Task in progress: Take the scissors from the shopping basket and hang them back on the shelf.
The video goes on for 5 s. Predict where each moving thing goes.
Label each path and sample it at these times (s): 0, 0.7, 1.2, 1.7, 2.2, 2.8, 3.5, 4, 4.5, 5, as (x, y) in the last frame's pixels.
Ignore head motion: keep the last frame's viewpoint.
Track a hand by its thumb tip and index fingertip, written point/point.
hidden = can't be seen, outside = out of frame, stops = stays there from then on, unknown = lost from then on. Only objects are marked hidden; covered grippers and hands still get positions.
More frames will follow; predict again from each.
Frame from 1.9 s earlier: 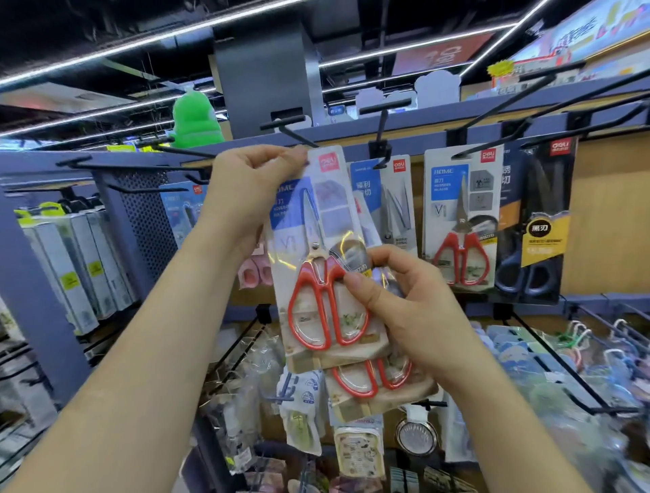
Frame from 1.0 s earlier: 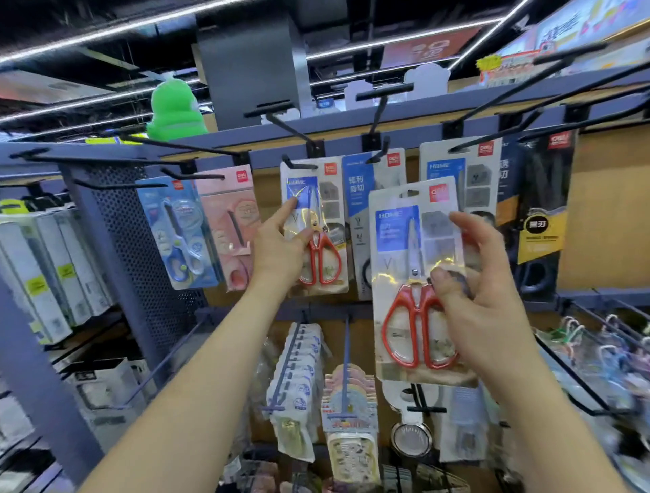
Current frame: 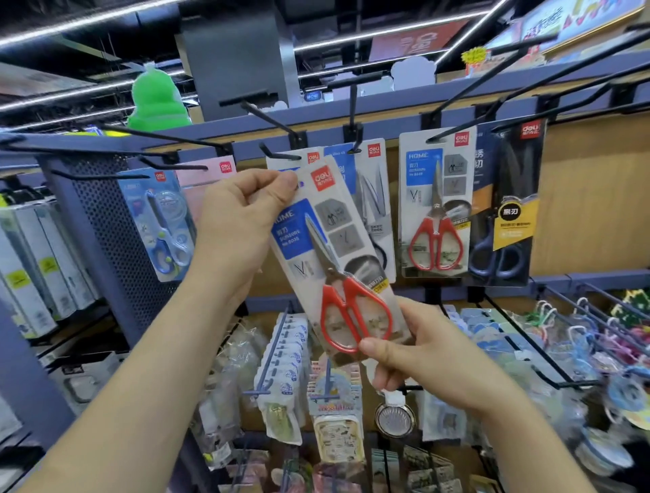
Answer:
small red-handled scissors pack: (335, 264) (284, 227) (277, 245) (291, 227) (299, 213) (275, 248) hidden hidden hidden hidden
left hand: (291, 172)/(296, 178) (262, 134)/(263, 133) (259, 146)/(270, 147) (277, 237)/(272, 198) (287, 222)/(286, 188) (344, 372)/(360, 384) outside outside outside outside
right hand: (359, 339)/(353, 323) (318, 273)/(305, 294) (314, 292)/(297, 315) (312, 263)/(304, 279) (359, 286)/(344, 274) outside unknown

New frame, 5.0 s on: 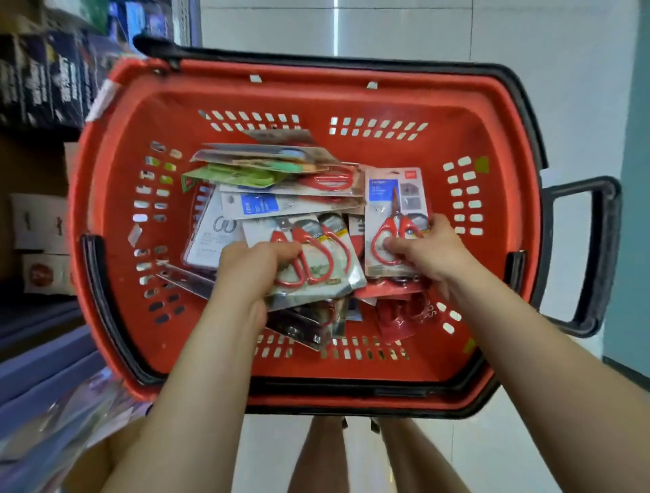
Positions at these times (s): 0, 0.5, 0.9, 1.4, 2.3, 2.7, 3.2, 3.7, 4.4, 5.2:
large red-handled scissors pack: (300, 249) (342, 316) (431, 280) (508, 296) hidden hidden hidden hidden hidden hidden
small red-handled scissors pack: (395, 221) (459, 291) hidden hidden hidden hidden hidden hidden hidden hidden
black scissors on red-white card: (384, 274) (438, 342) (432, 320) (424, 287) hidden hidden hidden hidden hidden hidden
dark scissors pack with yellow label: (244, 300) (244, 300) (244, 300) (248, 293) outside hidden hidden hidden hidden hidden
left hand: (303, 249)/(289, 244) (345, 343)/(354, 315) (409, 298)/(415, 288) (260, 268)/(257, 279) unknown
right hand: (381, 244)/(409, 222) (459, 319)/(472, 243) (475, 284)/(438, 308) (496, 341)/(511, 248) unknown

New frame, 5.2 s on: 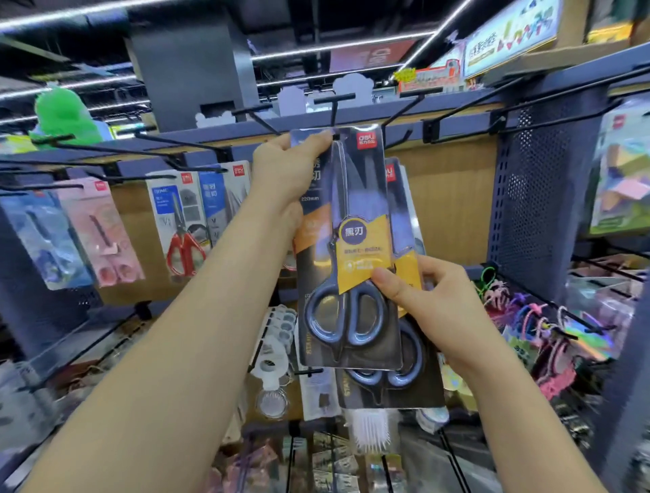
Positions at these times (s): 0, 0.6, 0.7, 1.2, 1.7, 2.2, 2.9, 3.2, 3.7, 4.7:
large red-handled scissors pack: (411, 234) (448, 243) (476, 249) (478, 265) (439, 272) (417, 238) (408, 249) (464, 261) (435, 282) (356, 300)
black scissors on red-white card: hidden hidden hidden (377, 278) hidden hidden hidden (418, 267) (379, 278) (405, 284)
dark scissors pack with yellow label: (347, 247) (344, 229) (342, 225) (340, 220) (337, 202) hidden hidden hidden hidden hidden
dark scissors pack with yellow label: (391, 290) (407, 286) (431, 291) (439, 310) (404, 322) (366, 240) (343, 236) (338, 224) (332, 184) (332, 184)
left hand: (332, 139)/(328, 143) (327, 246)/(326, 207) (328, 243)/(326, 210) (325, 248)/(333, 220) (377, 215)/(379, 215) (344, 123)/(341, 127) (323, 250)/(316, 209) (325, 240)/(317, 204) (373, 240)/(370, 229) (329, 261)/(335, 256)
right hand: (378, 273)/(371, 278) (412, 260)/(414, 287) (430, 267)/(439, 296) (443, 298)/(434, 310) (417, 299)/(407, 324) (394, 277)/(385, 281) (383, 254)/(381, 263) (439, 284)/(446, 261) (418, 319)/(453, 261) (402, 299)/(384, 303)

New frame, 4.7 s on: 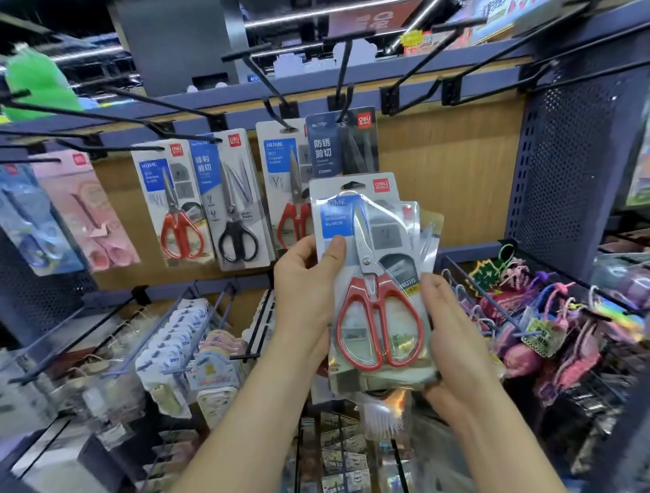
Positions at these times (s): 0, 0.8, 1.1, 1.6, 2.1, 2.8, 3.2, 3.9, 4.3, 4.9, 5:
large red-handled scissors pack: (371, 283) (279, 209) (284, 210) (296, 190) stops
small red-handled scissors pack: (408, 269) (384, 271) (377, 264) (387, 254) (363, 274) (192, 251) (109, 230) (119, 230) (165, 210) (169, 202) (169, 202)
black scissors on red-white card: (427, 264) (357, 256) (351, 249) (365, 233) (347, 260) (244, 357) (154, 336) (170, 276) (208, 274) (194, 286) (196, 287)
left hand: (341, 239)/(347, 234) (246, 176)/(253, 166) (254, 167)/(228, 118) (281, 195)/(267, 149) (334, 187)/(333, 163) (139, 170)/(147, 171) (59, 131)/(57, 136) (91, 224)/(32, 173) (145, 198)/(120, 159) (164, 202)/(178, 201) (162, 203)/(170, 202)
right hand: (422, 281)/(403, 286) (396, 251)/(382, 230) (386, 248)/(375, 227) (397, 233)/(387, 218) (372, 261)/(359, 239) (230, 287)/(218, 289) (118, 250)/(141, 278) (155, 251)/(182, 263) (234, 271)/(244, 237) (235, 314)/(228, 285) (230, 314)/(225, 285)

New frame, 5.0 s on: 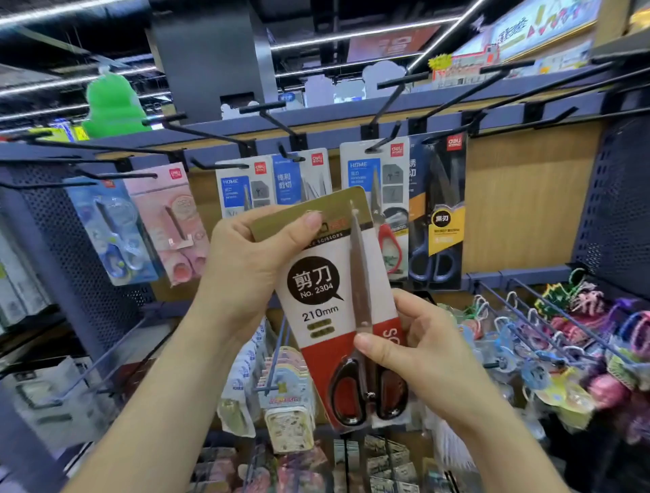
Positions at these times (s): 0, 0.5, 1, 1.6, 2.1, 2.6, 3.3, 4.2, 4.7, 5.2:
black scissors on red-white card: (337, 307) (472, 248) (613, 208) (614, 216) (577, 223) (524, 199) (520, 225) hidden hidden hidden
left hand: (316, 223)/(324, 222) (460, 132)/(459, 133) (601, 94)/(585, 90) (584, 73)/(583, 94) (526, 161)/(505, 123) (467, 237)/(483, 220) (553, 395)/(596, 410) outside outside outside
right hand: (354, 334)/(348, 304) (541, 309)/(448, 313) (622, 256)/(564, 286) (622, 271)/(583, 279) (600, 248)/(562, 282) (522, 220)/(520, 241) outside outside outside outside

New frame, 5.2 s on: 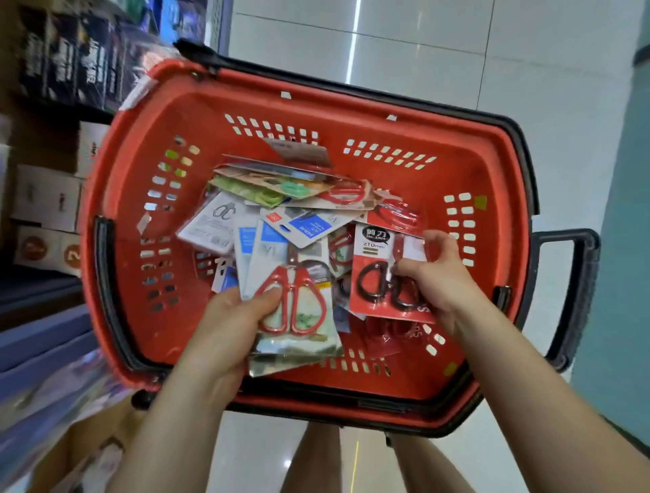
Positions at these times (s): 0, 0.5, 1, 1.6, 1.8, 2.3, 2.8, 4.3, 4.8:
large red-handled scissors pack: (292, 285) (266, 341) hidden hidden hidden hidden hidden hidden hidden
large red-handled scissors pack: (266, 300) (222, 354) hidden hidden hidden hidden hidden hidden hidden
black scissors on red-white card: (391, 272) (425, 322) hidden hidden hidden hidden hidden hidden hidden
left hand: (281, 295)/(289, 291) (250, 386)/(212, 298) unknown
right hand: (390, 271)/(413, 237) (417, 338)/(376, 313) unknown

